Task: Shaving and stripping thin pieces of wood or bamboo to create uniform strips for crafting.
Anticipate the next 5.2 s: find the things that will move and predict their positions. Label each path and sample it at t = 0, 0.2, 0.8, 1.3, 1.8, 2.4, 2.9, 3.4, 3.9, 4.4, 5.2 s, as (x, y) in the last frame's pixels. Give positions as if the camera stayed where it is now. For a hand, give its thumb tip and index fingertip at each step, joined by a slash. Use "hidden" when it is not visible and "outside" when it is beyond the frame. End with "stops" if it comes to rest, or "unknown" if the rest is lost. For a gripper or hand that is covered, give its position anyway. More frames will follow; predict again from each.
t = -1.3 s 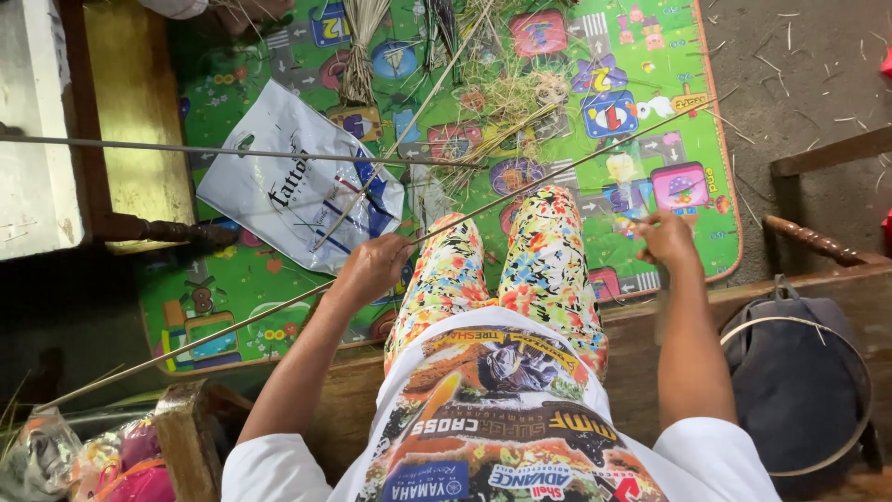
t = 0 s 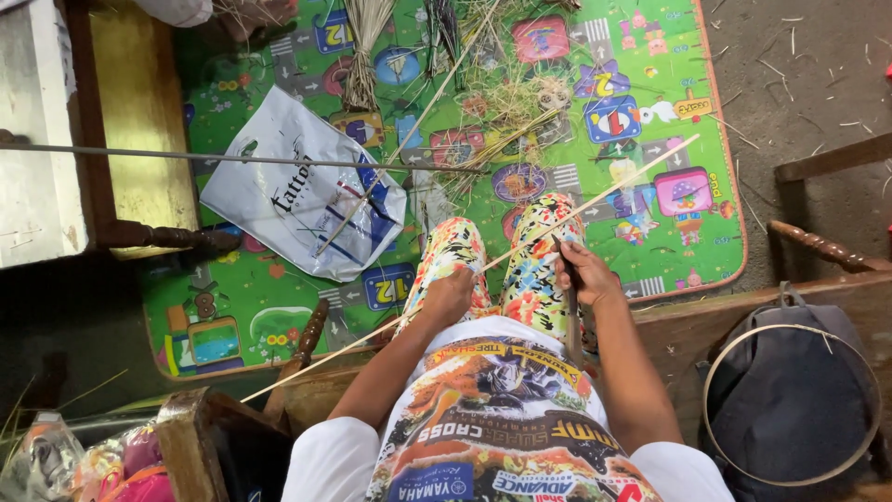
long thin bamboo strip: (471, 278) (471, 277) (469, 277) (469, 276) (469, 276) (470, 277) (469, 277) (518, 239) (510, 244) (536, 237) (593, 256)
knife with wooden handle: (569, 296) (569, 296) (568, 295) (569, 297) (569, 297) (570, 297) (571, 297) (595, 273) (615, 266) (589, 286) (680, 307)
left hand: (477, 281)/(470, 283) (477, 281)/(469, 283) (477, 281)/(468, 282) (477, 280)/(469, 282) (476, 281)/(468, 282) (478, 280)/(469, 282) (477, 279)/(470, 282) (488, 258)/(489, 271) (481, 260)/(487, 276) (541, 234)/(540, 242) (522, 269)/(524, 276)
right hand: (559, 243)/(559, 249) (560, 242)/(559, 248) (559, 244)/(553, 245) (560, 245)/(553, 244) (561, 245)/(554, 244) (561, 245)/(557, 246) (561, 243)/(560, 246) (604, 212)/(607, 199) (646, 204)/(643, 189) (588, 220)/(591, 204) (673, 252)/(685, 234)

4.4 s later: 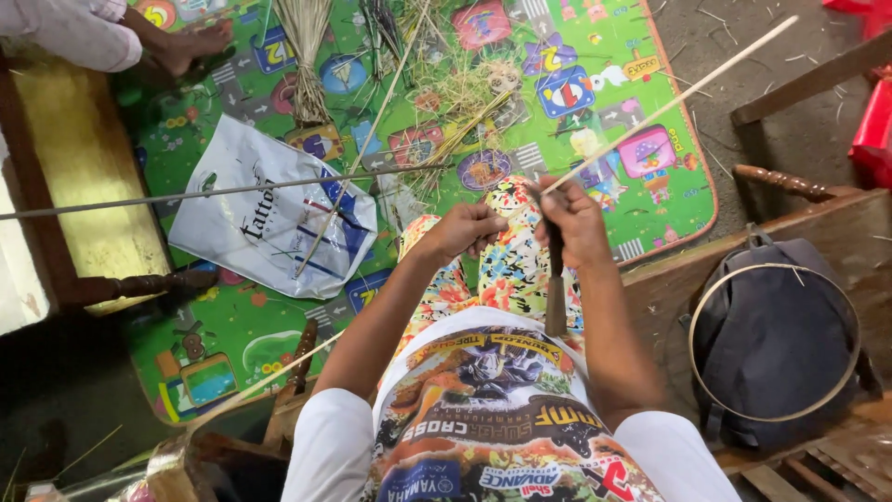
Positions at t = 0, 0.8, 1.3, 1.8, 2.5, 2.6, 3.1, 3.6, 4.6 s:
long thin bamboo strip: (496, 223) (547, 234) (473, 261) (454, 222) (495, 223) (485, 232) (419, 265) (441, 225) (405, 262)
knife with wooden handle: (555, 262) (637, 270) (719, 250) (587, 251) (595, 257) (606, 258) (674, 236) (589, 258) (669, 238)
left hand: (500, 219)/(502, 227) (481, 259)/(485, 265) (408, 282)/(409, 293) (463, 222)/(462, 225) (482, 234)/(485, 241) (475, 239)/(479, 247) (415, 271)/(413, 284) (435, 229)/(440, 237) (399, 268)/(409, 277)
right hand: (542, 198)/(544, 181) (623, 217)/(630, 197) (752, 184)/(767, 167) (575, 183)/(581, 154) (574, 195)/(576, 173) (585, 192)/(587, 170) (689, 161)/(691, 142) (573, 187)/(578, 153) (674, 165)/(677, 149)

